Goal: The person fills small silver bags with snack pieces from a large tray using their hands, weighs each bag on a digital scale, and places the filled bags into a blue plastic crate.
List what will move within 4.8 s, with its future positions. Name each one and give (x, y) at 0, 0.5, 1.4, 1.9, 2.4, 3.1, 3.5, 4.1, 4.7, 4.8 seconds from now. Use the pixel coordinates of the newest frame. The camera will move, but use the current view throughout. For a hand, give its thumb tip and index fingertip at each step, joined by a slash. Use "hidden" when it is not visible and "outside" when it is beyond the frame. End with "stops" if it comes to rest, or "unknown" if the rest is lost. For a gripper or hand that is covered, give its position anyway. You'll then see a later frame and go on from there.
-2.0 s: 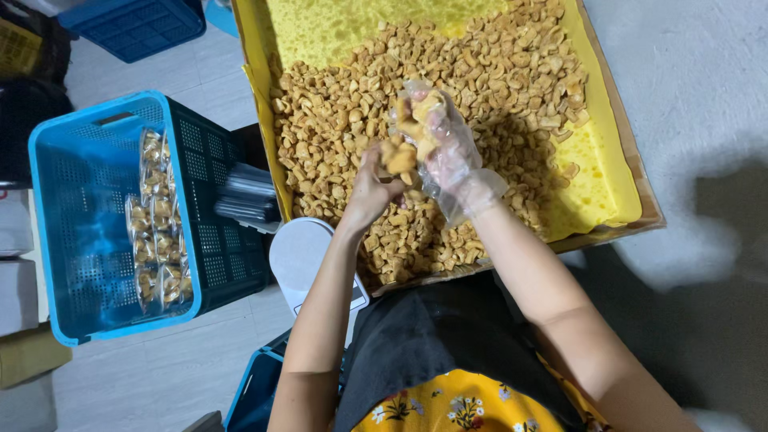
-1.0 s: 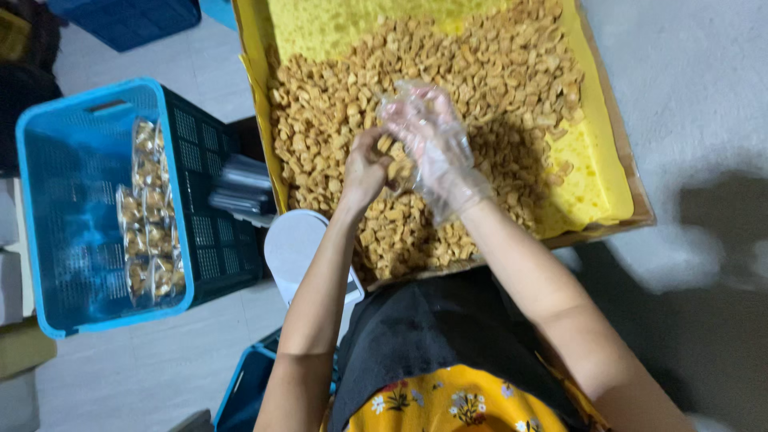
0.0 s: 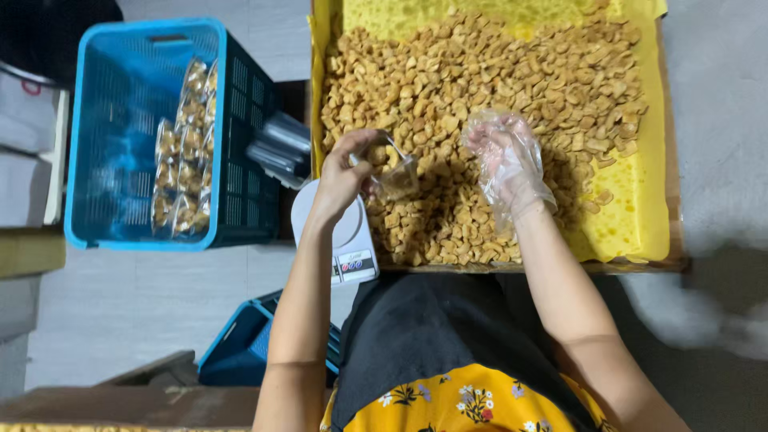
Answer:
silver snack bag: (390, 168) (294, 196) (266, 209) (287, 207) (316, 195) (388, 231) (386, 228) (385, 233) (346, 226) (325, 214)
left hand: (367, 170)/(377, 134) (270, 209)/(267, 172) (242, 226)/(227, 197) (288, 233)/(266, 198) (287, 137)/(271, 143) (356, 185)/(352, 182) (357, 177)/(353, 164) (362, 190)/(346, 184) (309, 185)/(315, 172) (281, 183)/(290, 176)
right hand: (489, 128)/(494, 116) (410, 133)/(415, 121) (345, 161)/(349, 153) (349, 166)/(353, 158) (346, 160)/(328, 120) (392, 162)/(394, 145) (392, 158)/(385, 149) (404, 184)/(394, 167) (336, 163)/(355, 165) (307, 160)/(304, 157)

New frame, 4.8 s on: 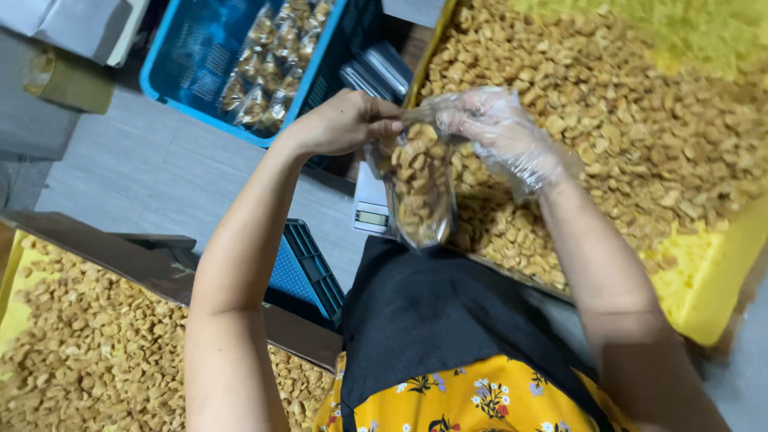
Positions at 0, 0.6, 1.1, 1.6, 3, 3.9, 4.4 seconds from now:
silver snack bag: (419, 176) outside (271, 1) (286, 8) stops
silver snack bag: hidden hidden hidden hidden (396, 104) (600, 152) (556, 157)
left hand: (402, 128)/(407, 125) outside (259, 9)/outside (269, 8)/outside (399, 118)/(400, 115) (544, 185)/(553, 178) (540, 202)/(567, 173)
right hand: (442, 116)/(437, 112) outside outside outside (465, 125)/(454, 119) (566, 177)/(562, 179) (571, 172)/(561, 184)

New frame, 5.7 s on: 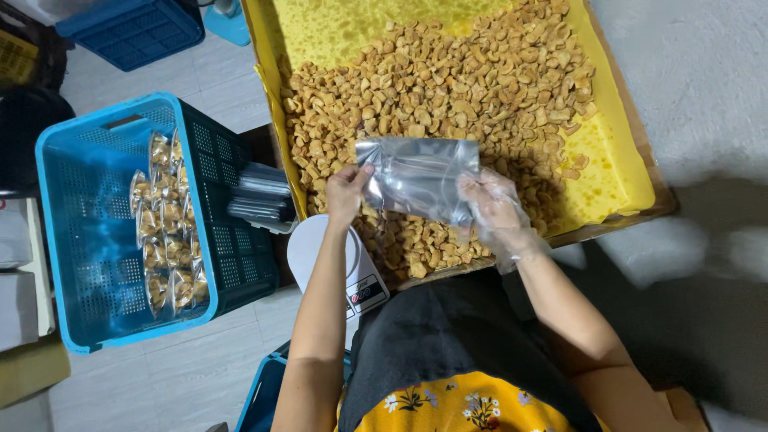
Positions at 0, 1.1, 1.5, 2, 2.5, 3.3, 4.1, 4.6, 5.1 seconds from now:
silver snack bag: (418, 178) (436, 153) (393, 154) (406, 158) (444, 151) (446, 153) (463, 150) (428, 162) (408, 173)
handful of snack pieces: hidden hidden hidden hidden hidden (511, 143) (460, 138) hidden hidden
left hand: (372, 169)/(369, 181) (425, 176)/(432, 164) (367, 169)/(383, 128) (373, 175)/(383, 138) (407, 162)/(431, 126) (438, 167)/(437, 134) (466, 159)/(452, 119) (417, 168)/(417, 133) (398, 184)/(397, 146)
right hand: (461, 186)/(455, 185) (441, 167)/(436, 162) (454, 92)/(462, 66) (462, 135)/(466, 103) (581, 141)/(584, 144) (509, 120)/(500, 103) (480, 89)/(486, 75) (468, 185)/(483, 150) (478, 206)/(472, 156)

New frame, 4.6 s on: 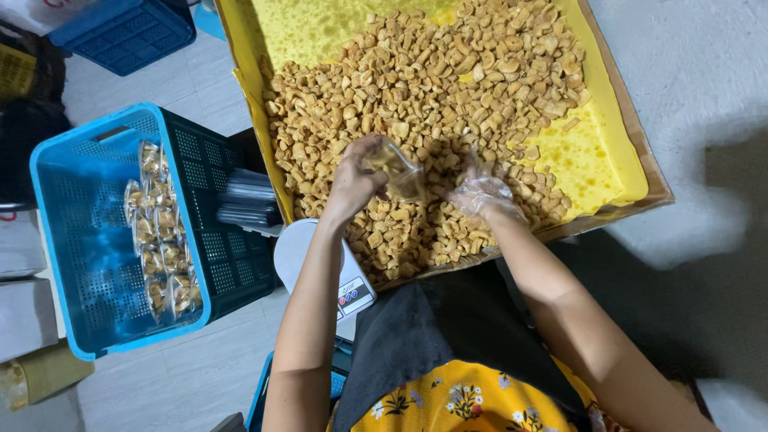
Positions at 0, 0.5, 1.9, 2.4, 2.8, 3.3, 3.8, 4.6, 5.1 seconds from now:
silver snack bag: (396, 170) (377, 183) (415, 173) (363, 176) (371, 175) (402, 164) (383, 184) (388, 182) (403, 180)
handful of snack pieces: hidden hidden hidden hidden (453, 187) (399, 160) hidden hidden hidden
left hand: (385, 178)/(384, 141) (368, 196)/(364, 156) (405, 188)/(393, 143) (364, 197)/(352, 146) (350, 201)/(355, 154) (399, 181)/(392, 136) (376, 208)/(375, 163) (378, 192)/(380, 144) (389, 187)/(399, 146)
right hand: (445, 188)/(458, 150) (456, 208)/(447, 157) (469, 82)/(457, 58) (451, 228)/(462, 207) (443, 195)/(442, 181) (403, 140)/(399, 106) (455, 186)/(465, 159) (449, 185)/(442, 179) (482, 112)/(468, 96)

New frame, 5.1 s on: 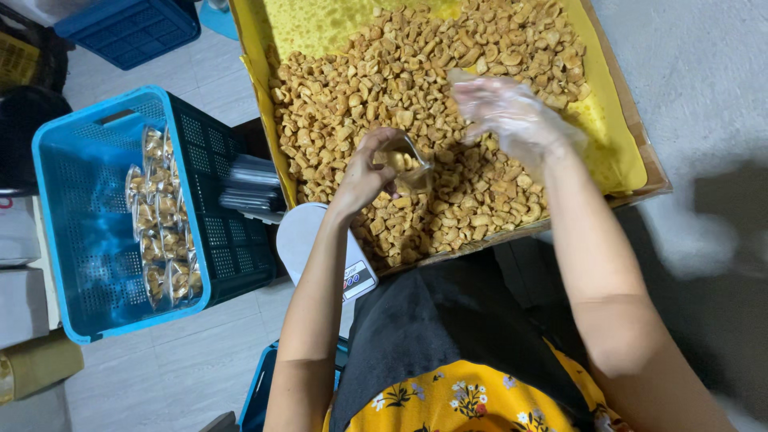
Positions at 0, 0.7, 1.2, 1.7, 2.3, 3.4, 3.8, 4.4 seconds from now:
silver snack bag: (404, 164) (414, 167) (418, 157) (386, 177) (368, 173) (233, 261) (225, 261) (225, 261)
handful of snack pieces: hidden (507, 161) (426, 129) hidden hidden hidden hidden hidden
left hand: (390, 171)/(401, 130) (396, 182)/(403, 139) (415, 168)/(409, 124) (367, 176)/(383, 142) (352, 199)/(355, 159) (220, 279)/(199, 246) (193, 282)/(174, 261) (193, 271)/(175, 261)
right hand: (484, 96)/(470, 80) (498, 162)/(506, 144) (433, 105)/(441, 76) (474, 97)/(461, 93) (416, 99)/(407, 87) (326, 195)/(325, 186) (320, 186)/(319, 180) (311, 189)/(309, 185)

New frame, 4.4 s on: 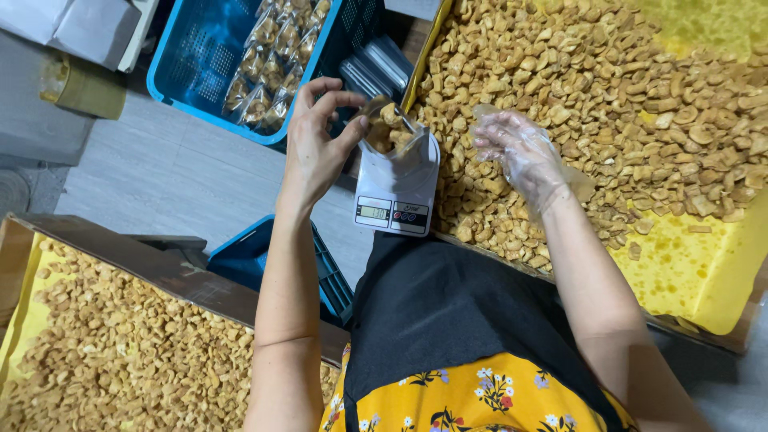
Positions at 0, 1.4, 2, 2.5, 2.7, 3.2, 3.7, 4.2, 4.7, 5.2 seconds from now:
silver snack bag: (392, 133) (401, 141) (411, 141) (441, 150) (454, 163) (467, 195) (457, 194) (441, 202) (425, 201) (300, 105)
left hand: (363, 121)/(357, 100) (384, 152)/(379, 145) (390, 183)/(390, 148) (425, 94)/(408, 100) (449, 92)/(429, 92) (457, 148)/(432, 148) (453, 144)/(447, 118) (449, 138)/(436, 141) (382, 153)/(369, 151) (255, 82)/(268, 58)
right hand: (490, 129)/(490, 123) (374, 130)/(371, 66) (507, 121)/(511, 71) (459, 97)/(454, 92) (484, 83)/(478, 82) (522, 167)/(495, 121) (489, 137)/(483, 132) (459, 133)/(460, 142) (442, 139)/(435, 142) (323, 52)/(316, 53)

